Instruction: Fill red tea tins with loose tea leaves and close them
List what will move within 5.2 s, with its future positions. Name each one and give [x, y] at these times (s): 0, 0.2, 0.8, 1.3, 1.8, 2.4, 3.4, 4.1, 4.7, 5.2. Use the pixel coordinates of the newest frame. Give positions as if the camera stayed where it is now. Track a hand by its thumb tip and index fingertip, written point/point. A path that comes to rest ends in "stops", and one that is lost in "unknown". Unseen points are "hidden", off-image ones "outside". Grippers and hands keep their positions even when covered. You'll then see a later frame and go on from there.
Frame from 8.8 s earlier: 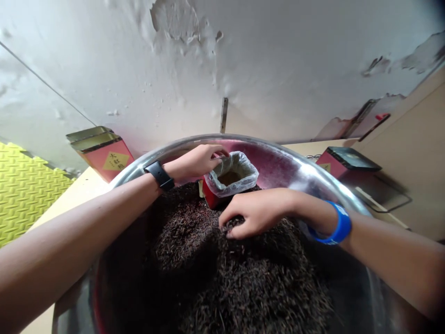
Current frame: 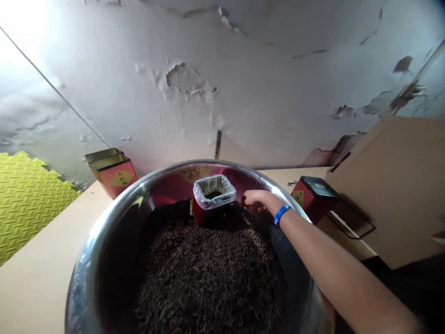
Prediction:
right hand: [238, 205]/[243, 204] [230, 223]/[239, 219] [217, 238]/[218, 237] [210, 186]/[209, 190] [182, 265]/[181, 249] [188, 293]/[183, 277] outside/[133, 320] [190, 299]/[194, 284] [185, 330]/[164, 311] [178, 243]/[185, 240]

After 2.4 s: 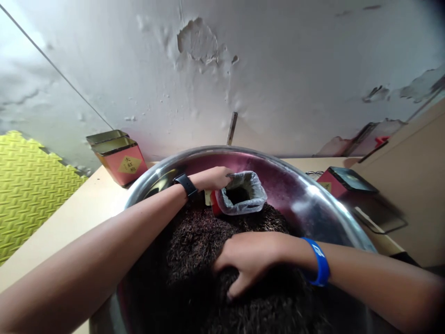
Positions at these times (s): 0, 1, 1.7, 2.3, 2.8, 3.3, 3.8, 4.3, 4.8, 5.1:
red tea tin with plastic liner: [236, 196] [237, 195] [237, 194] [236, 191] [236, 188] [229, 196] [236, 192] [235, 184] [232, 197] [232, 197]
handful of dark tea leaves: hidden hidden hidden hidden hidden hidden hidden [229, 210] [236, 183] hidden
right hand: [229, 304]/[215, 279] outside [228, 306]/[229, 288] outside/[197, 316] [216, 246]/[219, 240] [229, 182]/[223, 185] [235, 322]/[214, 267] [222, 231]/[217, 216] [233, 187]/[225, 180] [237, 177]/[227, 180]

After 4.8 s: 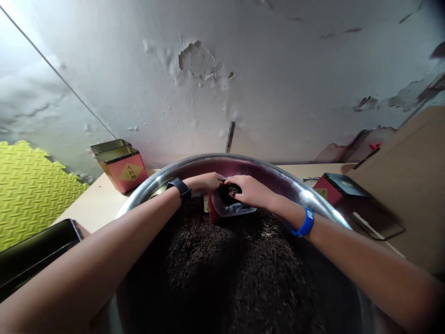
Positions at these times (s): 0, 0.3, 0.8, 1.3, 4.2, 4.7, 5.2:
handful of dark tea leaves: hidden hidden hidden hidden hidden [227, 291] [232, 186]
right hand: [230, 194]/[223, 187] [233, 185]/[224, 188] [228, 188]/[222, 186] [232, 188]/[222, 186] [227, 325]/[206, 291] [236, 307]/[214, 293] [225, 196]/[223, 183]

